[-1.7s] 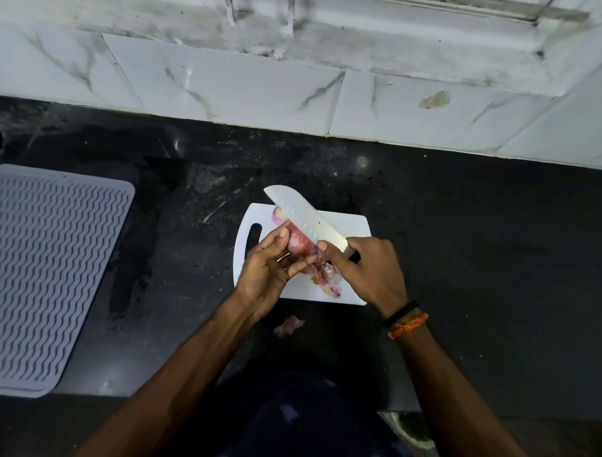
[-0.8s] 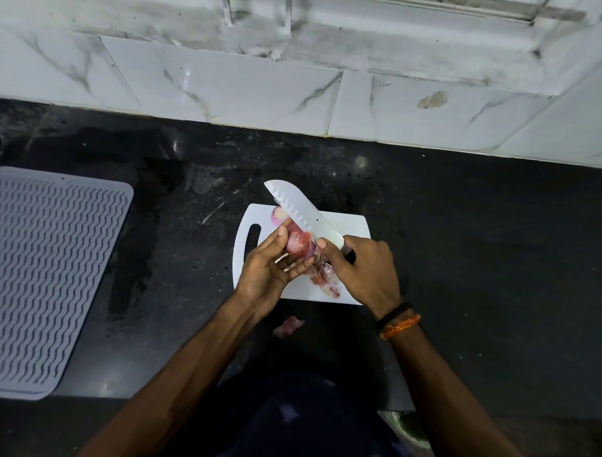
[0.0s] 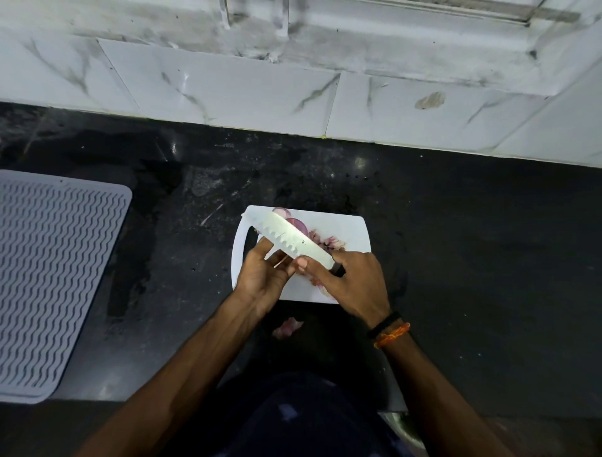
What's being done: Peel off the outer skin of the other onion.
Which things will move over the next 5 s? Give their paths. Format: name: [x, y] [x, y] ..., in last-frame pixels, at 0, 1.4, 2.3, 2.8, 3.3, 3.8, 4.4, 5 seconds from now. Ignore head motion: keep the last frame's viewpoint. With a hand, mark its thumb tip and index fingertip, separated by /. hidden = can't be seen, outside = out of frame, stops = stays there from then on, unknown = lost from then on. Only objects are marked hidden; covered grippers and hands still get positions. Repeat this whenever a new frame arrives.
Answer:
large red onion: [294, 232] [293, 239] [298, 240] [300, 236] [300, 238] [298, 239] [300, 242] [304, 245]
kitchen knife with black handle: [325, 260] [335, 246] [337, 244] [345, 235] [350, 239] [339, 239] stops
left hand: [281, 236]/[289, 232] [294, 248]/[291, 224] [299, 250]/[295, 224] [291, 240]/[295, 226] [291, 243]/[294, 230] [295, 249]/[295, 225] [299, 252]/[298, 227] [305, 253]/[301, 229]
right hand: [305, 260]/[317, 266] [320, 242]/[343, 268] [323, 239]/[346, 268] [334, 239]/[347, 260] [324, 240]/[343, 250] [327, 231]/[347, 263] [326, 234]/[346, 265] [321, 234]/[336, 260]

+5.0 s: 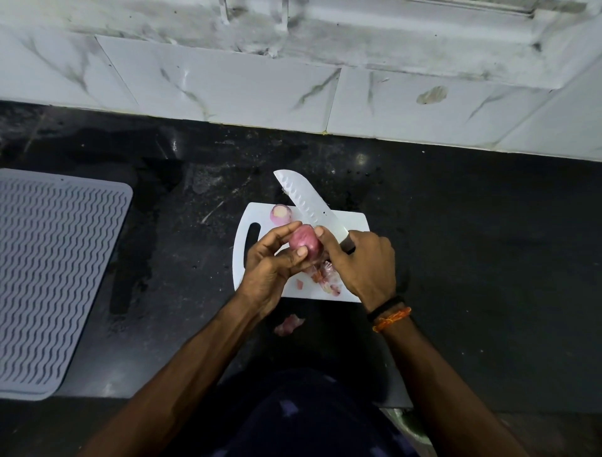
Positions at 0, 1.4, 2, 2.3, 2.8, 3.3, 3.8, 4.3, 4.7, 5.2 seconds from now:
large red onion: [305, 242] [294, 236] [298, 236] [301, 238] [294, 242] [300, 230] [301, 232] [291, 239] [295, 229] [295, 233]
kitchen knife with black handle: [340, 234] [339, 242] [342, 245] [342, 241] [331, 246] [346, 237] [338, 233] [337, 250] [356, 235] [347, 237]
left hand: [307, 250]/[303, 226] [291, 234]/[294, 227] [286, 235]/[298, 227] [290, 235]/[299, 230] [290, 231]/[296, 231] [288, 230]/[298, 229] [291, 230]/[295, 237] [287, 228]/[298, 227] [289, 230]/[299, 229] [296, 237]/[292, 231]
right hand: [322, 231]/[338, 257] [322, 240]/[334, 267] [325, 243]/[351, 272] [324, 240]/[345, 266] [308, 243]/[331, 264] [326, 236]/[349, 263] [315, 229]/[345, 259] [315, 246]/[336, 268] [334, 233]/[348, 253] [323, 245]/[339, 233]

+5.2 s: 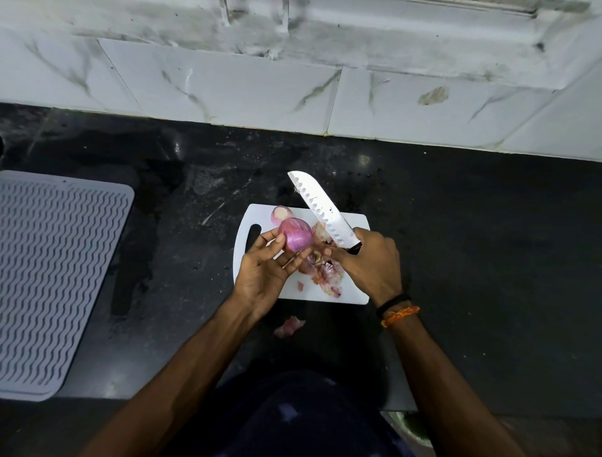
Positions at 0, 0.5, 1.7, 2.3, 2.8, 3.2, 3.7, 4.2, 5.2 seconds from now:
large red onion: [295, 235] [302, 245] [303, 244] [301, 247] [301, 244] [300, 244] [292, 247] [299, 240] [305, 258]
kitchen knife with black handle: [347, 238] [345, 236] [340, 237] [338, 242] [337, 240] [338, 240] [336, 254] [358, 244] [335, 243]
left hand: [296, 239]/[293, 233] [296, 248]/[300, 233] [308, 259]/[300, 228] [313, 263]/[298, 236] [318, 256]/[303, 228] [311, 250]/[308, 233] [288, 235]/[297, 233] [289, 234]/[295, 227] [287, 247]/[309, 243]
right hand: [323, 246]/[339, 235] [340, 244]/[350, 255] [335, 233]/[354, 263] [314, 236]/[341, 262] [318, 237]/[342, 266] [317, 239]/[339, 266] [311, 254]/[323, 264] [332, 248]/[348, 252] [311, 251]/[333, 250]

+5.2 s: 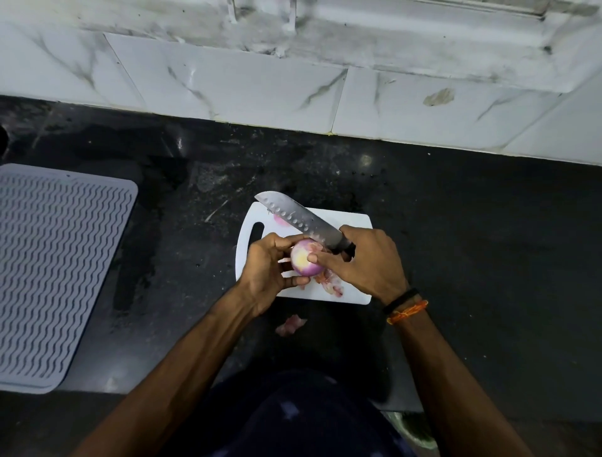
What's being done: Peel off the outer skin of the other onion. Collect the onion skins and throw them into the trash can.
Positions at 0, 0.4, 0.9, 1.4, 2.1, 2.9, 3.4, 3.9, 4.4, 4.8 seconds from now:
large red onion: [308, 257] [311, 255] [305, 248] [298, 244] [293, 238] [297, 245] [300, 241] [291, 207] [308, 200] [313, 208]
kitchen knife with black handle: [338, 242] [340, 238] [362, 236] [356, 238] [354, 250] [353, 264] [358, 263] [366, 265] [370, 277] [368, 284]
left hand: [290, 245]/[312, 242] [322, 286]/[320, 246] [316, 279]/[311, 231] [304, 273]/[306, 227] [291, 243]/[307, 232] [308, 275]/[299, 227] [312, 264]/[294, 226] [297, 226]/[287, 191] [314, 217]/[302, 190] [327, 221]/[301, 190]
right hand: [314, 250]/[335, 250] [319, 236]/[337, 255] [342, 239]/[348, 245] [335, 251]/[345, 236] [348, 246]/[347, 260] [341, 264]/[343, 263] [349, 265]/[351, 276] [362, 263]/[367, 273] [370, 280]/[369, 281] [365, 286]/[365, 286]

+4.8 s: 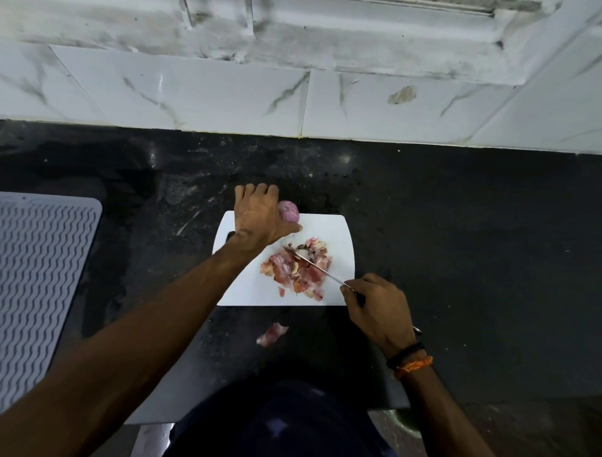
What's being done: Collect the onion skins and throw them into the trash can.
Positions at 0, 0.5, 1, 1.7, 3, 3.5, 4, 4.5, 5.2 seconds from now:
kitchen knife with black handle: [346, 285] [348, 282] [342, 291] [356, 298] [358, 287] [369, 281] stops
single scrap of onion skin: [272, 335] [272, 335] [272, 335] [272, 335] [272, 335] [272, 335] [272, 335] [291, 284] hidden
left hand: [302, 225]/[274, 196] [275, 221]/[275, 216] [295, 247]/[288, 246] [276, 260]/[276, 240] [293, 254]/[293, 250] [272, 256]/[271, 250] [258, 262]/[261, 255] [269, 268]/[260, 253] [283, 298]/[261, 238]
right hand: [343, 288]/[344, 288] [353, 285]/[354, 292] [345, 291]/[347, 302] [361, 300]/[358, 310] [364, 285]/[358, 286] [378, 282]/[374, 281] [285, 321]/[280, 305] [291, 291]/[289, 287] [336, 253]/[326, 234]

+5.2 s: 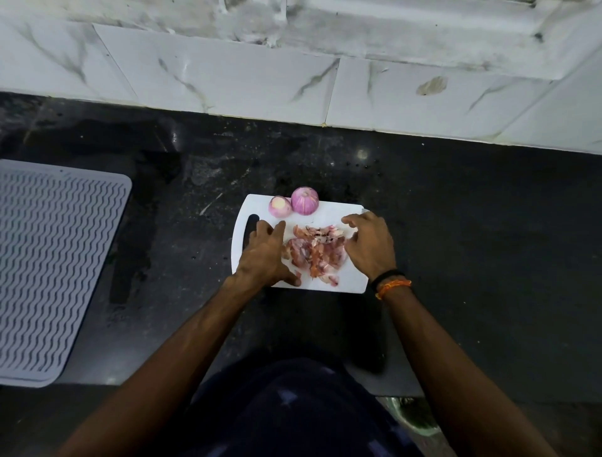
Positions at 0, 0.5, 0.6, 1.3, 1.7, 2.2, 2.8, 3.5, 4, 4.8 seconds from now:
pile of onion skins: [316, 252] [320, 252] [319, 253] [319, 252] [316, 251] [312, 250] [316, 243] [348, 270] [450, 369] [488, 448]
left hand: [300, 281]/[281, 222] [301, 282]/[292, 221] [298, 286]/[289, 221] [301, 277]/[297, 219] [309, 270]/[305, 228] [315, 252]/[309, 249] [311, 246]/[310, 244] [334, 272]/[344, 251] [429, 364]/[442, 362] [478, 445]/[485, 444]
right hand: [354, 241]/[345, 222] [347, 255]/[341, 222] [337, 275]/[346, 227] [324, 282]/[338, 224] [318, 272]/[326, 227] [314, 253]/[316, 244] [309, 249]/[314, 244] [341, 273]/[343, 261] [435, 369]/[439, 374] [484, 450]/[483, 450]

